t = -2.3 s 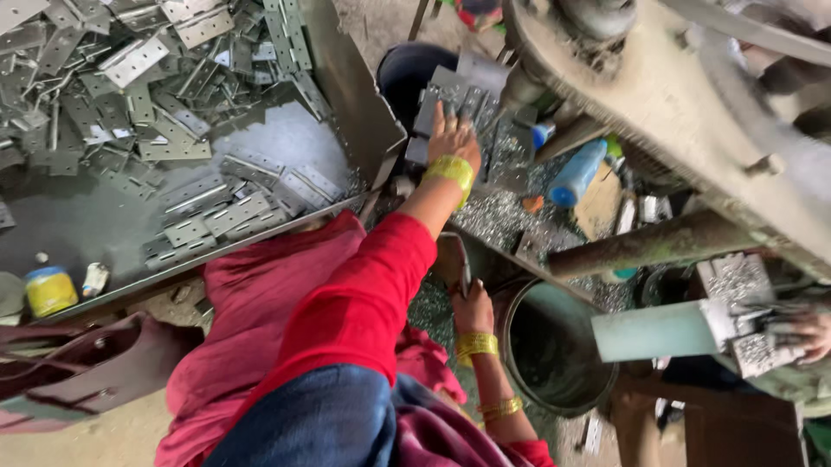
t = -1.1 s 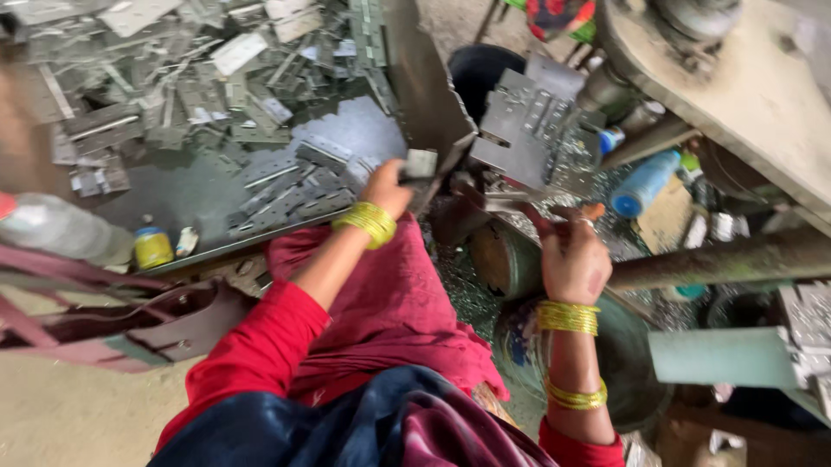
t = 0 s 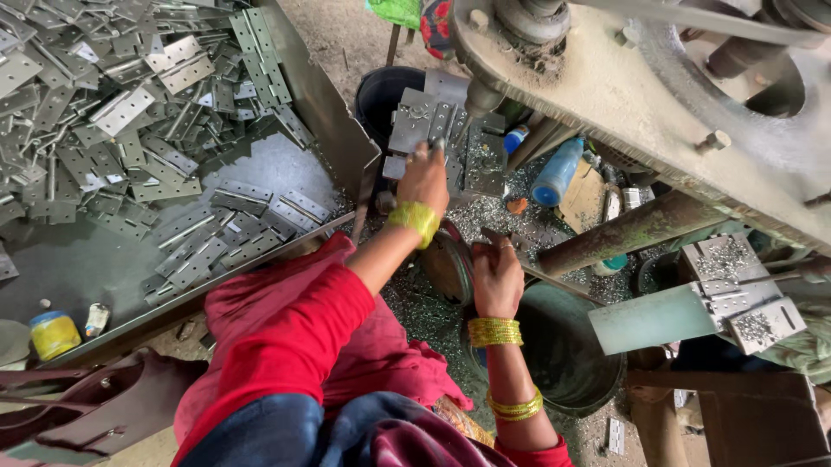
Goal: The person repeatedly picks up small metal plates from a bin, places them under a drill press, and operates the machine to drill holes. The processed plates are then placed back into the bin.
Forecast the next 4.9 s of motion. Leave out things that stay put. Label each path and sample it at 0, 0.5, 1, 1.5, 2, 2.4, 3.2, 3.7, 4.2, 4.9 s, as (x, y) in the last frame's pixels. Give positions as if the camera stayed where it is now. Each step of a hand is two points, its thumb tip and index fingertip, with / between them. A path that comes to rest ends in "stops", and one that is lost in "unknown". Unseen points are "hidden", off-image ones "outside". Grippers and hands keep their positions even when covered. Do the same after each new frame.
drill press feed lever: (457, 236) (455, 248) (458, 263) (459, 276) (459, 273) (459, 269) (456, 268) (456, 254) (459, 257) (458, 272)
stack of steel hinge plates: (441, 130) (443, 130) (448, 118) (448, 117) (448, 115) (449, 113) (450, 114) (443, 174) (462, 149) (443, 157)
left hand: (433, 174)/(436, 147) (442, 181)/(434, 172) (444, 166)/(441, 153) (439, 176)/(437, 160) (443, 171)/(442, 157) (441, 168)/(439, 147) (446, 156)/(441, 144) (444, 198)/(437, 169) (465, 175)/(459, 151) (445, 178)/(440, 162)
right hand: (484, 253)/(489, 236) (462, 267)/(483, 266) (458, 289)/(473, 283) (452, 294)/(464, 293) (452, 291)/(467, 290) (451, 294)/(464, 292) (454, 295)/(470, 290) (460, 288)/(479, 265) (458, 278)/(482, 255) (453, 297)/(469, 293)

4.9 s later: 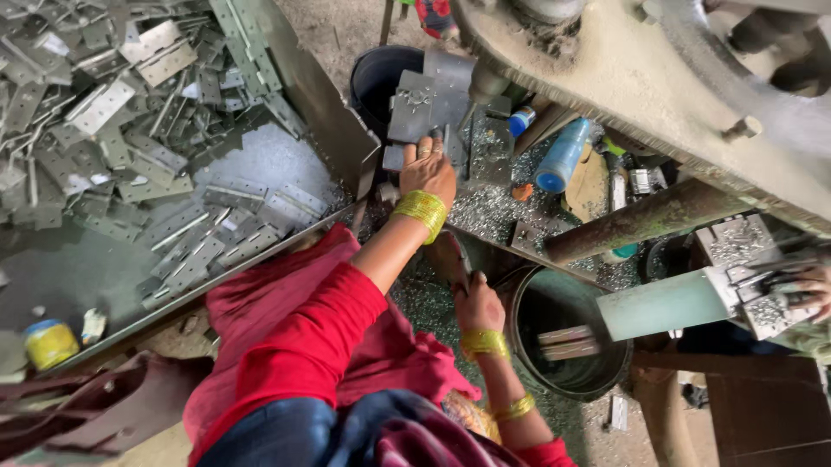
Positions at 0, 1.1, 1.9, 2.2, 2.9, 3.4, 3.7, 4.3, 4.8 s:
drill press feed lever: (461, 259) (464, 257) (465, 265) (467, 245) (474, 221) (472, 206) (468, 207) (462, 247) (460, 262)
stack of steel hinge plates: (444, 143) (443, 125) (448, 107) (446, 104) hidden hidden hidden hidden hidden
stack of steel hinge plates: (195, 263) (195, 263) (195, 263) (195, 263) (195, 263) (183, 247) (177, 228) (443, 124) (447, 113)
left hand: (447, 164)/(440, 148) (442, 153)/(438, 157) (451, 141)/(445, 126) (447, 141)/(441, 129) (325, 230)/(326, 222) (208, 235)/(208, 231) (205, 230)/(204, 229) (445, 193)/(437, 174) (443, 172)/(439, 151)
right hand: (457, 286)/(473, 281) (466, 278)/(477, 276) (455, 289)/(469, 289) (466, 269)/(483, 267) (482, 258)/(506, 246) (493, 225)/(505, 219) (483, 229)/(496, 223) (458, 267)/(486, 242) (454, 288)/(469, 286)

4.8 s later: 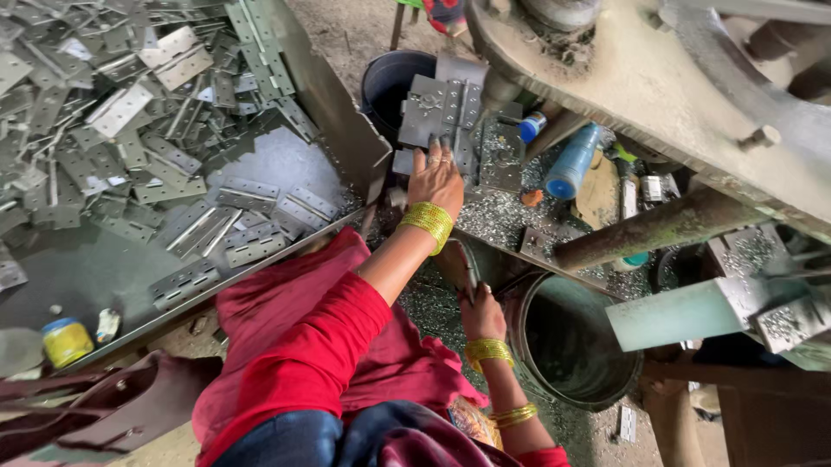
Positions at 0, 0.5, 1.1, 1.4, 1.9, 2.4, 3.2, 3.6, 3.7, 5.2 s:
drill press feed lever: (467, 267) (471, 269) (479, 239) (472, 262) (473, 272) (468, 228) (473, 230) (477, 229) (478, 231) (479, 253)
stack of steel hinge plates: (458, 119) (456, 113) (458, 103) (456, 104) (455, 108) (454, 182) (451, 164) (451, 144) (452, 142) (451, 126)
left hand: (452, 178)/(449, 156) (454, 171)/(452, 150) (453, 159)/(449, 149) (455, 163)/(452, 146) (458, 145)/(457, 128) (451, 193)/(464, 183) (460, 175)/(454, 154) (465, 173)/(454, 167) (467, 166)/(456, 159) (453, 162)/(452, 148)
right hand: (462, 294)/(477, 292) (462, 291)/(477, 292) (477, 264)/(495, 250) (469, 289)/(483, 285) (463, 304)/(478, 302) (481, 243)/(500, 223) (476, 239)/(490, 218) (475, 244)/(492, 220) (477, 246)/(495, 221) (477, 275)/(492, 272)

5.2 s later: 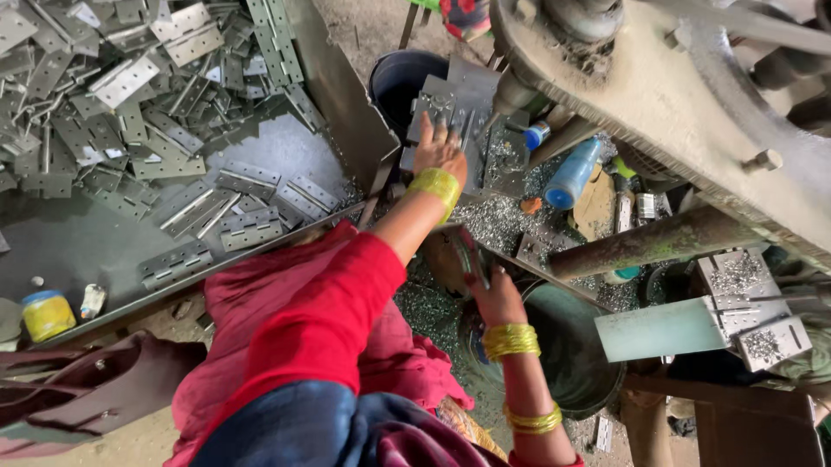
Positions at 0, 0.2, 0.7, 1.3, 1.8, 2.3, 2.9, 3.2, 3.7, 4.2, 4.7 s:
drill press feed lever: (474, 257) (464, 275) (464, 273) (482, 226) (481, 217) (469, 222) (474, 230) (473, 229) (460, 277) stops
stack of steel hinge plates: (251, 228) (251, 228) (251, 228) (243, 226) (243, 216) (353, 136) (464, 136) (462, 136) (466, 122) (470, 107) (468, 107)
left hand: (456, 164)/(456, 151) (458, 155)/(461, 134) (467, 152)/(462, 138) (251, 225)/(239, 206) (250, 226)/(232, 214) (342, 156)/(339, 132) (454, 200)/(464, 173) (458, 201)/(448, 179) (468, 181)/(452, 154) (461, 168)/(457, 141) (458, 154)/(455, 138)
right hand: (471, 278)/(485, 277) (455, 297)/(470, 295) (458, 296)/(472, 291) (516, 234)/(530, 228) (505, 215)/(516, 211) (482, 231)/(495, 225) (483, 230)/(491, 225) (480, 233)/(487, 221) (450, 295)/(469, 287) (454, 294)/(465, 291) (459, 290)/(470, 293)

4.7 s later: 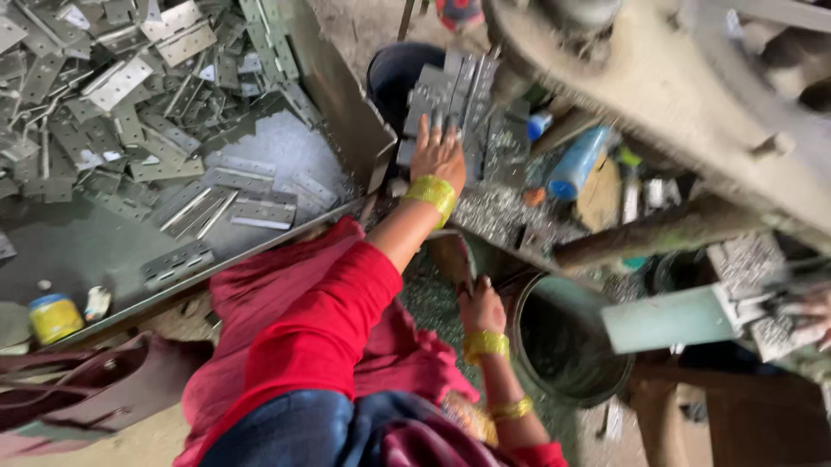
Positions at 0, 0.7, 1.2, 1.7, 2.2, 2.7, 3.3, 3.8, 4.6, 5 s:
drill press feed lever: (469, 266) (469, 266) (465, 267) (471, 227) (475, 233) (472, 246) (469, 264) (470, 262) (477, 244) (496, 219)
stack of steel hinge plates: (467, 96) (471, 93) (464, 104) (452, 165) (465, 141) (464, 141) (458, 122) (459, 119) hidden hidden
stack of steel hinge plates: (199, 211) (199, 211) (199, 211) (199, 211) (199, 211) (199, 211) (199, 211) (199, 211) (199, 211) (216, 204)
left hand: (459, 145)/(455, 128) (468, 143)/(462, 119) (461, 141)/(458, 123) (441, 181)/(447, 170) (461, 172)/(459, 168) (465, 173)/(457, 171) (460, 154)/(456, 134) (459, 147)/(458, 126) (416, 190)/(426, 174) (236, 219)/(217, 204)
right hand: (464, 283)/(475, 285) (466, 286)/(484, 276) (459, 287)/(477, 274) (485, 241)/(500, 223) (489, 233)/(497, 222) (474, 265)/(487, 251) (463, 286)/(477, 279) (459, 284)/(471, 282) (490, 263)/(498, 248) (530, 201)/(539, 196)

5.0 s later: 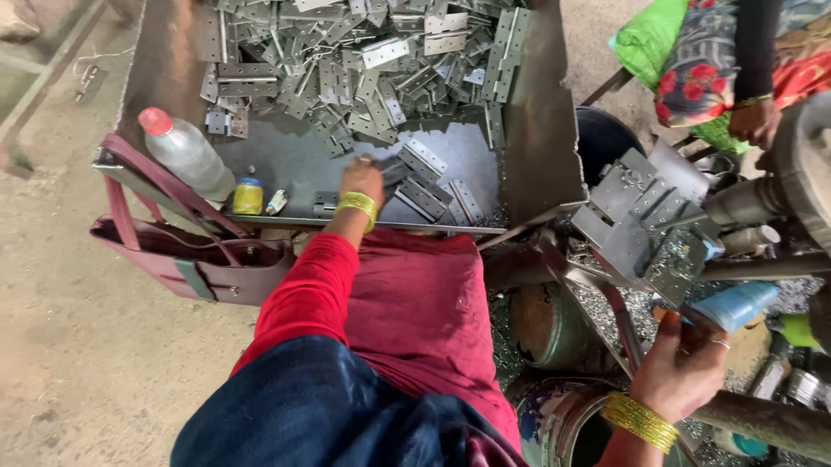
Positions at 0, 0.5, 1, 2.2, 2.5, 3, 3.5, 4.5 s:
drill press feed lever: (621, 318) (608, 303) (601, 315) (574, 327) (557, 340) (560, 337) (570, 335) (602, 328)
stack of steel hinge plates: (383, 171) (460, 184) (649, 217) (660, 202) (649, 203) (668, 195) (666, 195) (650, 229)
left hand: (380, 189)/(374, 170) (455, 188)/(449, 177) (597, 271)/(593, 265) (605, 249)/(602, 236) (611, 243)/(612, 230) (616, 231)/(617, 219) (626, 223)/(629, 204) (620, 263)/(610, 260)
right hand: (669, 321)/(681, 321) (637, 318)/(657, 313) (615, 324)/(634, 325) (563, 351)/(576, 358) (538, 352)/(550, 362) (541, 359)/(552, 363) (557, 353)/(575, 360) (622, 324)/(636, 319)

